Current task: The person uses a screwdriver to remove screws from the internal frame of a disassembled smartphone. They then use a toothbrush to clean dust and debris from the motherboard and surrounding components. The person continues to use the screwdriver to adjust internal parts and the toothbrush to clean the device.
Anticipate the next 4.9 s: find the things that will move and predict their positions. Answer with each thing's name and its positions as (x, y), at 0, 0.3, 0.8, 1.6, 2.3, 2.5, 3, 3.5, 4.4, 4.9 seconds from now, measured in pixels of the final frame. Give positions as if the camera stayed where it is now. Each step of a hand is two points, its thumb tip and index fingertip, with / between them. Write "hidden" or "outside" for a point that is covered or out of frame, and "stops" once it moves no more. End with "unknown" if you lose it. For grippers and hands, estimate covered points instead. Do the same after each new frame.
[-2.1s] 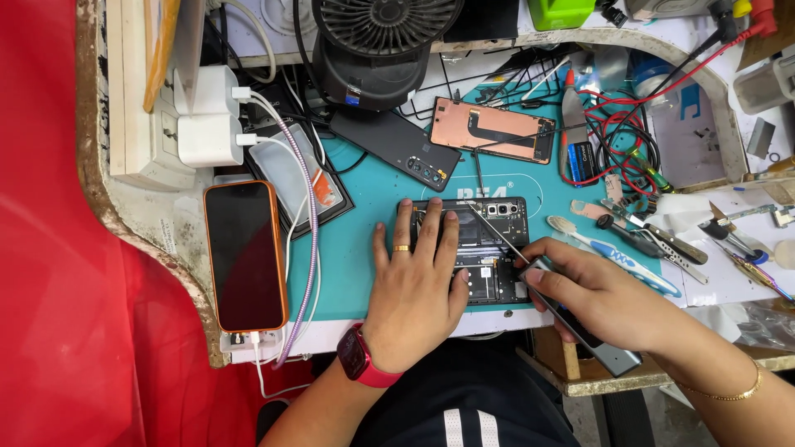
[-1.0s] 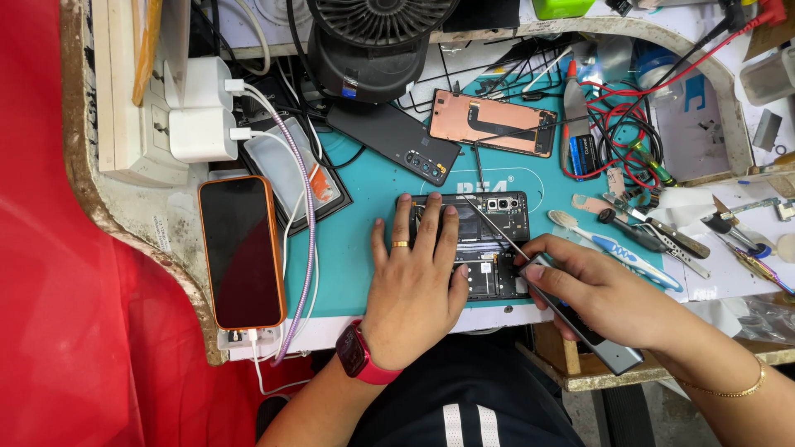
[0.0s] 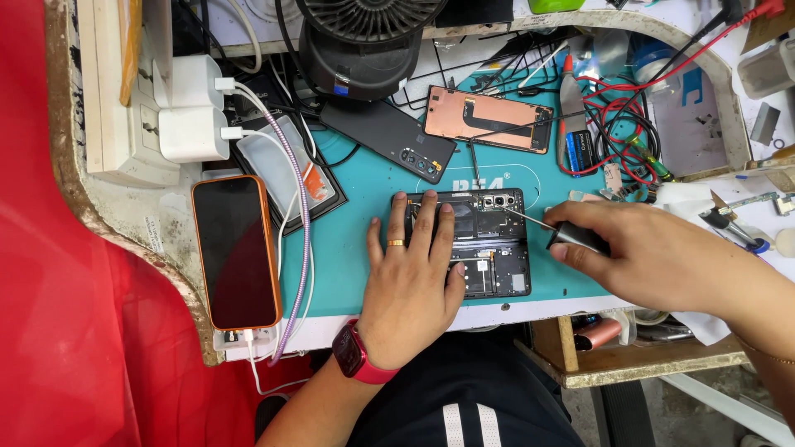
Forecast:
grey electric screwdriver: (594, 241) (599, 219) (613, 208) (595, 200) (613, 211) (628, 224) (598, 207) (584, 201) (599, 201) (612, 196)
left hand: (458, 266)/(448, 209) (459, 267)/(448, 208) (459, 266)/(448, 209) (458, 266)/(449, 209) (446, 244)/(446, 200) (438, 221)/(455, 198) (453, 228)/(454, 208) stops
right hand: (555, 252)/(546, 227) (585, 229)/(566, 200) (599, 219)/(579, 191) (577, 217)/(556, 189) (603, 225)/(577, 190) (606, 240)/(585, 198) (570, 222)/(559, 194) (561, 216)/(545, 190) (583, 217)/(563, 196) (610, 213)/(575, 199)

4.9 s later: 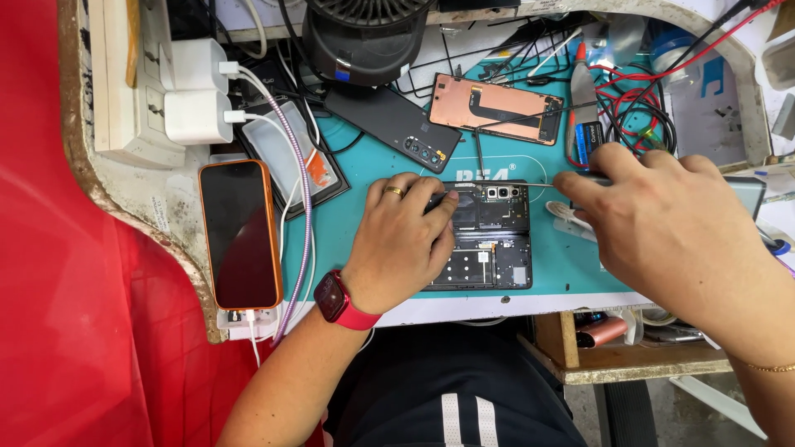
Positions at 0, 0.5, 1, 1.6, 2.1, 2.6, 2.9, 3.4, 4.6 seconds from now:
grey electric screwdriver: (619, 190) (597, 197) (644, 195) (649, 205) (652, 241) (600, 290) (641, 262) (651, 212) (616, 201)
right hand: (616, 207)/(580, 192) (595, 211)/(565, 204) (637, 217)/(592, 187) (632, 220)/(597, 188) (632, 245)/(609, 195) (573, 282)/(580, 247) (609, 262)/(610, 226) (646, 221)/(605, 192) (592, 211)/(570, 185)

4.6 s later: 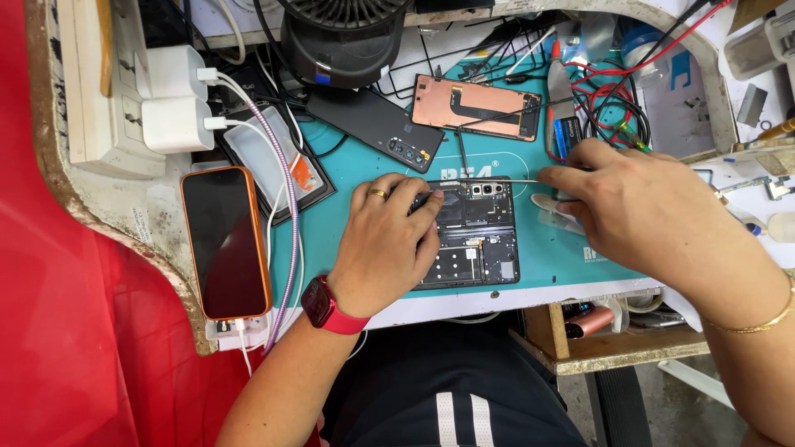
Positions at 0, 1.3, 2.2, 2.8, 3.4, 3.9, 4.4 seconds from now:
grey electric screwdriver: (596, 194) (590, 396) (534, 365) (519, 367) stops
left hand: (432, 221)/(439, 196) (491, 313)/(476, 315) (481, 402)/(472, 326) (516, 436)/(491, 310) (523, 432)/(497, 309) stops
right hand: (573, 204)/(552, 181) (565, 382)/(524, 364) (537, 322)/(496, 319) (517, 319)/(486, 314) (520, 316)/(486, 358) (522, 320)/(488, 323) (521, 324)/(488, 315)

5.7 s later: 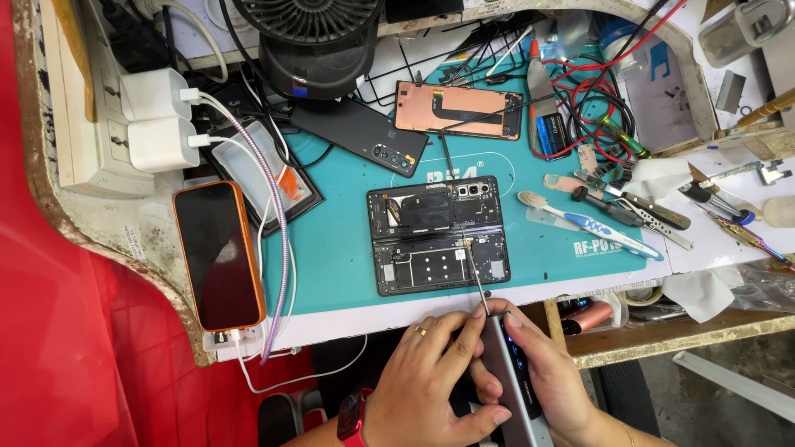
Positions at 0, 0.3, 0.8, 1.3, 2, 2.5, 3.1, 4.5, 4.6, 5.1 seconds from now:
grey electric screwdriver: (509, 363) (510, 362) (512, 363) (577, 412) (526, 357) (516, 361) stops
left hand: (508, 411)/(483, 310) (509, 411)/(486, 310) (508, 408)/(489, 308) (447, 324)/(450, 332) (485, 387)/(474, 338) (511, 438)/(491, 321) (513, 440)/(492, 319) (516, 437)/(495, 313) (520, 440)/(495, 314) (523, 444)/(494, 314)
right hand: (509, 316)/(478, 312) (513, 317)/(482, 310) (515, 319)/(485, 313) (555, 409)/(536, 407) (525, 312)/(485, 311) (512, 313)/(482, 355) (514, 315)/(481, 354) stops

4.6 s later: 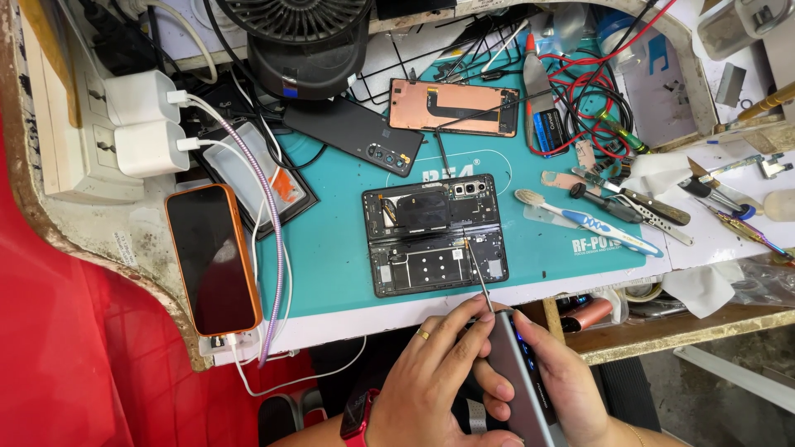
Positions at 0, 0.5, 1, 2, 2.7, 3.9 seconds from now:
grey electric screwdriver: (518, 361) (517, 362) (518, 363) (527, 362) (535, 362) (600, 405)
left hand: (519, 444)/(493, 314) (522, 446)/(492, 315) (529, 438)/(494, 312) (531, 427)/(504, 312) (542, 430)/(513, 311) (491, 302)/(483, 316)
right hand: (516, 315)/(484, 355) (518, 316)/(484, 356) (518, 315)/(483, 348) (523, 316)/(484, 309) (533, 316)/(494, 304) (580, 388)/(544, 391)

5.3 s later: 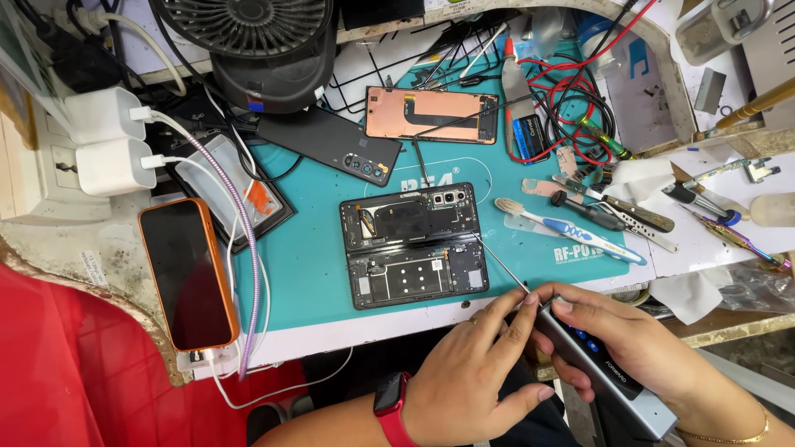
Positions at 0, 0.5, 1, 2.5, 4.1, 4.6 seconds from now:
grey electric screwdriver: (580, 348) (582, 347) (578, 343) (562, 346) (566, 301) (671, 209)
left hand: (550, 391)/(536, 297) (553, 395)/(538, 295) (555, 394)/(536, 296) (490, 292)/(474, 229) (489, 296)/(473, 234) unknown
right hand: (555, 302)/(526, 316) (557, 305)/(526, 313) (555, 305)/(526, 313) (536, 299)/(510, 303) (544, 263)/(522, 262) (642, 213)/(671, 159)

